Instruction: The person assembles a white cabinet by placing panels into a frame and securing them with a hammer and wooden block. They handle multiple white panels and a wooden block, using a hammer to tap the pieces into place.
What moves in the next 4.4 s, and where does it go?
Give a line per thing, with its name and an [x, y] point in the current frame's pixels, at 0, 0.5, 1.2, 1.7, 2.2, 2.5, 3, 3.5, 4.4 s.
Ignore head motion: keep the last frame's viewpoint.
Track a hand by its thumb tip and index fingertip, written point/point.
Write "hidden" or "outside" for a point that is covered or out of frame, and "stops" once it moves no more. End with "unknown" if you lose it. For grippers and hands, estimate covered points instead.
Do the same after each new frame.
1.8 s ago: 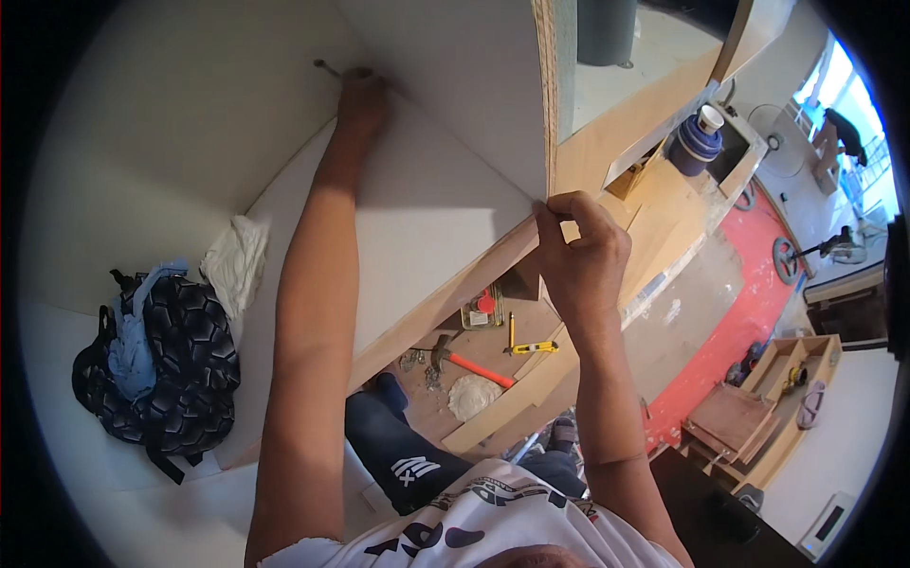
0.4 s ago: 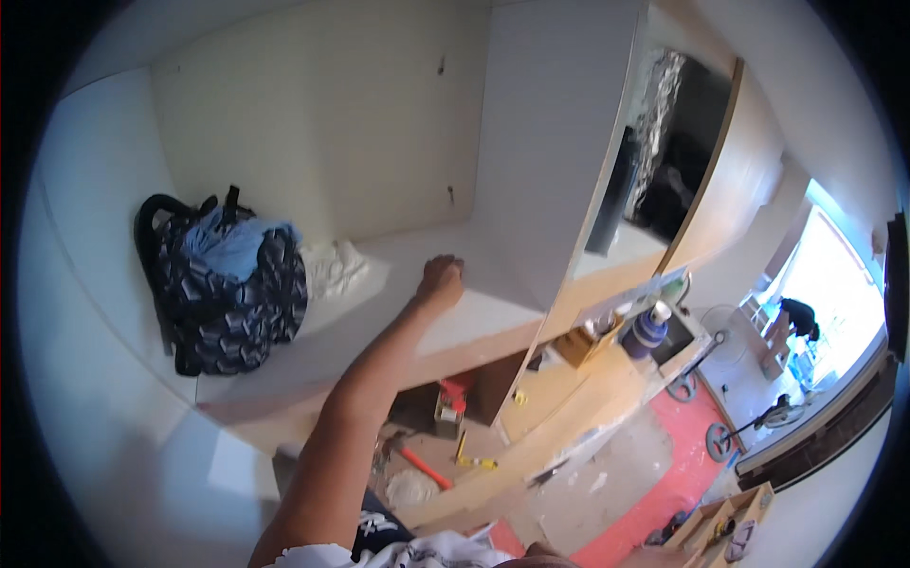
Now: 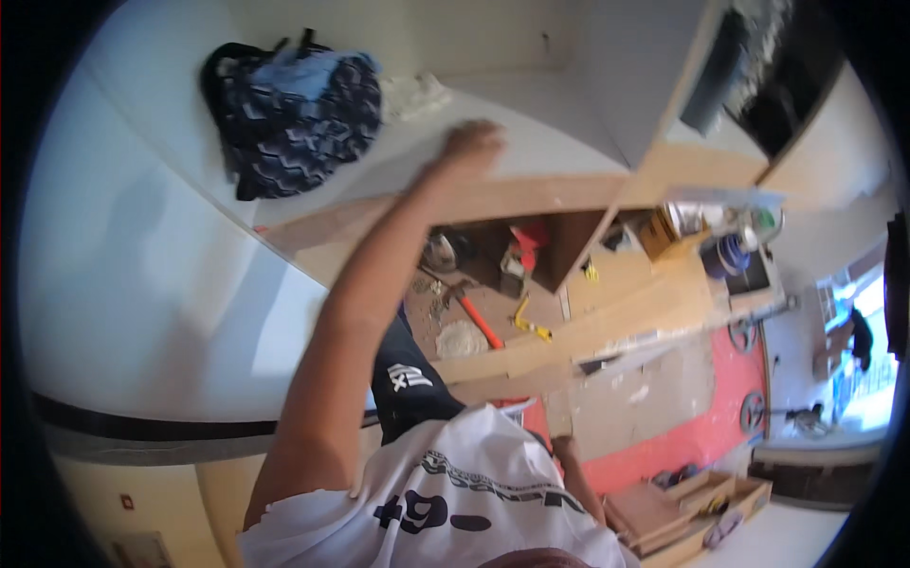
white cloth rag: [412, 97] [412, 97] [412, 97] [412, 97] [412, 97] [412, 97] [416, 88] [457, 96] outside
left hand: [493, 146]/[491, 129] [409, 138]/[395, 123] [398, 139]/[384, 124] [415, 145]/[400, 130] [425, 138]/[405, 122] [417, 125]/[404, 112] [384, 98]/[385, 90] [406, 95]/[401, 98] [413, 98]/[407, 100]
right hand: [553, 437]/[553, 442] [545, 469]/[547, 471] [539, 453]/[542, 454] [544, 448]/[548, 445] [519, 332]/[520, 328] [466, 185]/[469, 176] [390, 113]/[400, 96] [479, 93]/[467, 82] outside

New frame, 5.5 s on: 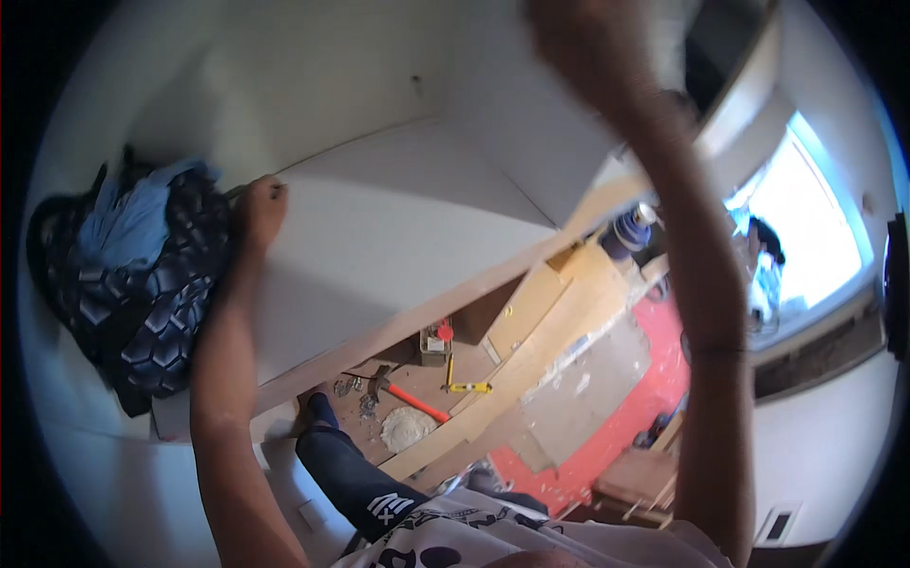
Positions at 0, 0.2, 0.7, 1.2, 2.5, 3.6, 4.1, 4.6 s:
white cloth rag: [647, 35] [419, 183] [386, 196] stops
left hand: [274, 189]/[267, 193] [256, 188]/[254, 191] [246, 221]/[238, 207] [306, 224]/[295, 203] [370, 199]/[330, 187] [356, 188]/[343, 177] [366, 189]/[347, 167] [493, 142]/[470, 139]
right hand: outside [349, 237]/[338, 198] [554, 516]/[554, 515] [535, 504]/[535, 503] [612, 350]/[628, 333] [488, 522]/[496, 518] stops

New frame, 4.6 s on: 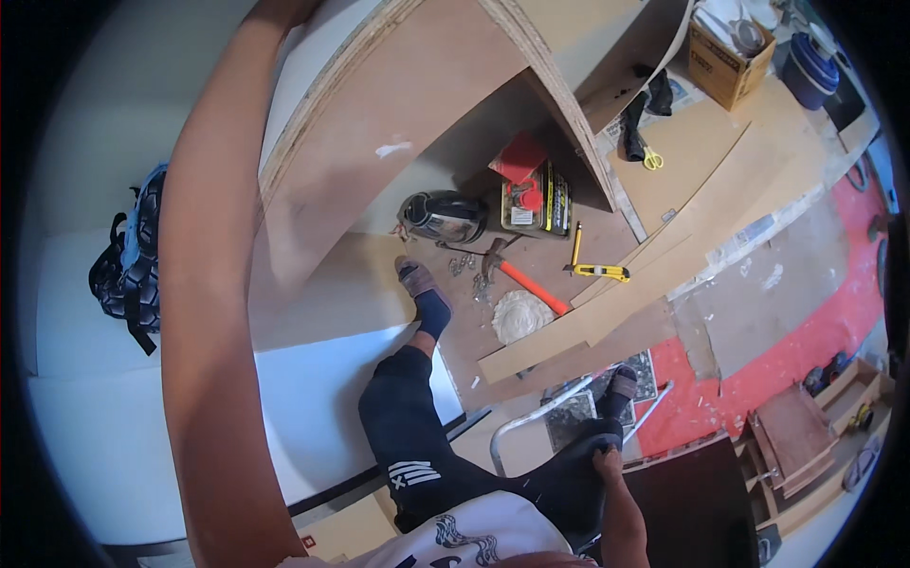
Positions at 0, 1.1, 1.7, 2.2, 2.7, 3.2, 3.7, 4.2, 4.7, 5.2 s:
claw hammer with orange handle: [525, 281] [525, 281] [525, 281] [525, 281] [525, 281] [525, 281] [525, 281] [514, 276] [504, 303] [511, 489]
left hand: outside outside outside [291, 48]/[290, 45] [284, 56]/[287, 53] [283, 55]/[278, 53] [296, 60]/[300, 68] [286, 71]/[285, 61] [280, 67]/[282, 60] [272, 144]/[268, 130]
right hand: [594, 451]/[605, 449] [648, 388]/[660, 381] [648, 385]/[662, 379] [761, 248]/[788, 240] [809, 227]/[834, 216] [836, 200]/[851, 196] [700, 246]/[713, 235] [545, 299]/[550, 282] [529, 338]/[532, 330] [551, 491]/[563, 479]

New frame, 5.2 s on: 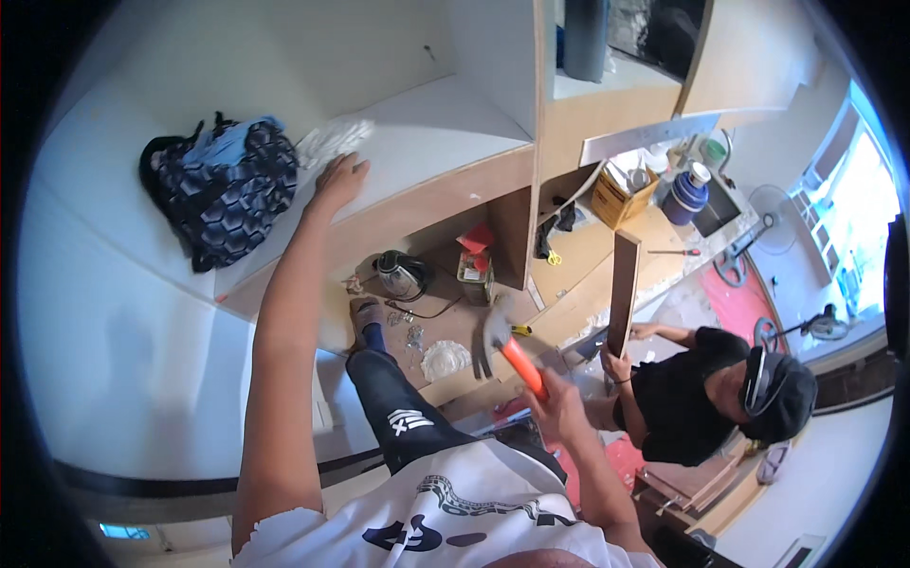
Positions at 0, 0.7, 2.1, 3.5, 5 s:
claw hammer with orange handle: [518, 361] [374, 145] [371, 165] [371, 165] [374, 136]
long plywood block: [623, 293] [623, 293] [548, 117] [509, 102] [535, 119]
left hand: [364, 164]/[354, 154] [319, 197]/[314, 187] [467, 130]/[470, 122] [560, 114]/[533, 109] [562, 124]/[527, 122]
right hand: [527, 393]/[533, 384] [394, 166]/[397, 160] [519, 119]/[514, 86] [465, 104]/[480, 91] [398, 147]/[396, 126]

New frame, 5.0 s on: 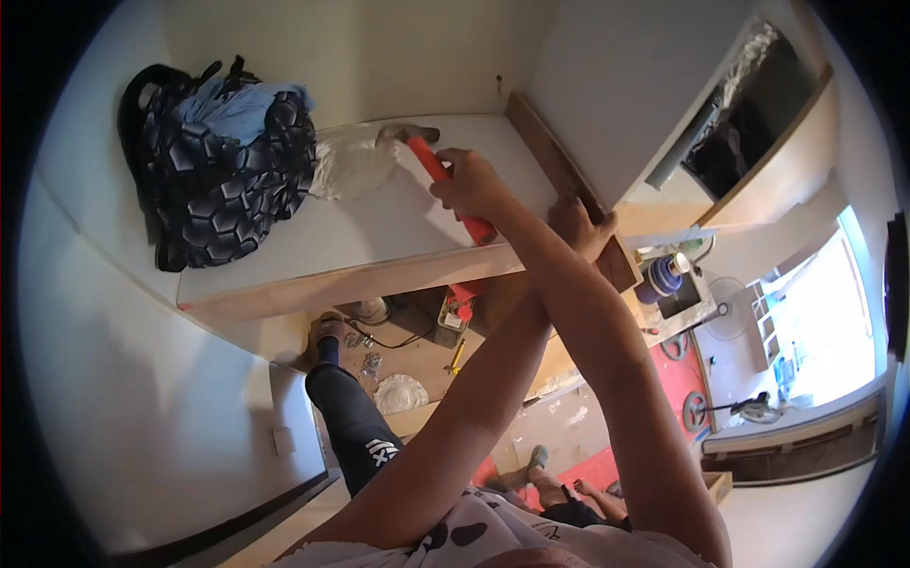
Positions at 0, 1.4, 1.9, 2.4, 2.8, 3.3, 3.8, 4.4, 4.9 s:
claw hammer with orange handle: [437, 170] [504, 135] hidden hidden hidden [508, 153] [518, 153] [532, 152] [524, 134]
long plywood block: [572, 187] [560, 187] hidden hidden hidden [570, 191] [570, 191] [570, 191] [538, 200]
left hand: [611, 214]/[574, 196] [617, 214]/[580, 196] [379, 196]/[361, 176] [264, 220]/[273, 200] [275, 223]/[284, 203] [308, 241]/[300, 219] [314, 233]/[306, 215] [380, 170]/[366, 173] [553, 156]/[532, 154]
right hand: [443, 184]/[443, 154] [489, 166]/[486, 149] [509, 167]/[521, 170] [501, 146]/[508, 152] [509, 153]/[517, 160] [507, 186]/[506, 166] [510, 195]/[512, 178] [488, 208]/[500, 186] [487, 222]/[495, 208]

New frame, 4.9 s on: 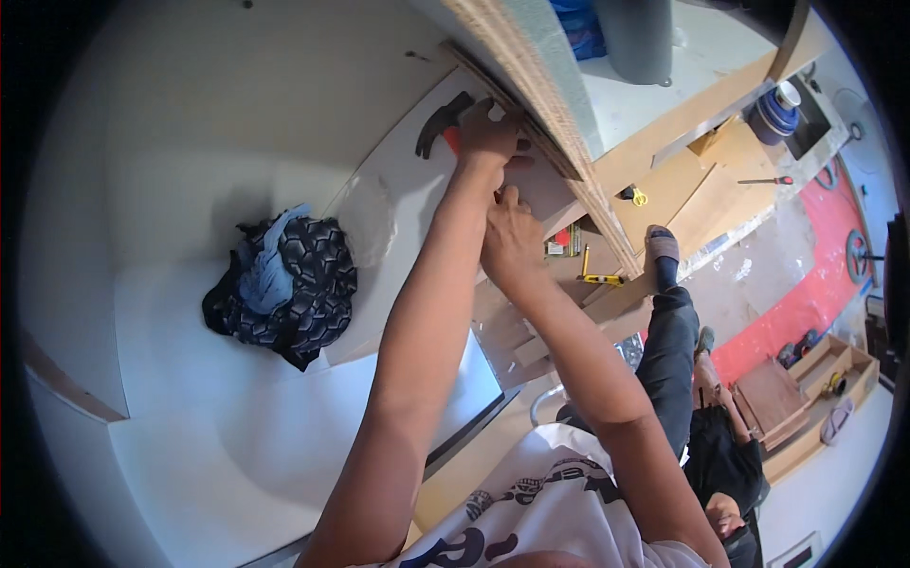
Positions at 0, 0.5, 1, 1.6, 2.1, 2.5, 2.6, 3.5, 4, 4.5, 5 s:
claw hammer with orange handle: [454, 139] [452, 129] [457, 116] [455, 117] [445, 124] [446, 121] [444, 119] [451, 101] [449, 103] [451, 104] [446, 110]
right hand: [489, 224]/[493, 200] [474, 206]/[484, 190] [491, 197]/[499, 196] [497, 190]/[498, 194] [495, 188]/[492, 189] [494, 182]/[495, 184] [491, 179]/[494, 181] [492, 168]/[492, 163] [496, 171]/[492, 162] [495, 166]/[494, 156] [498, 169]/[497, 166]

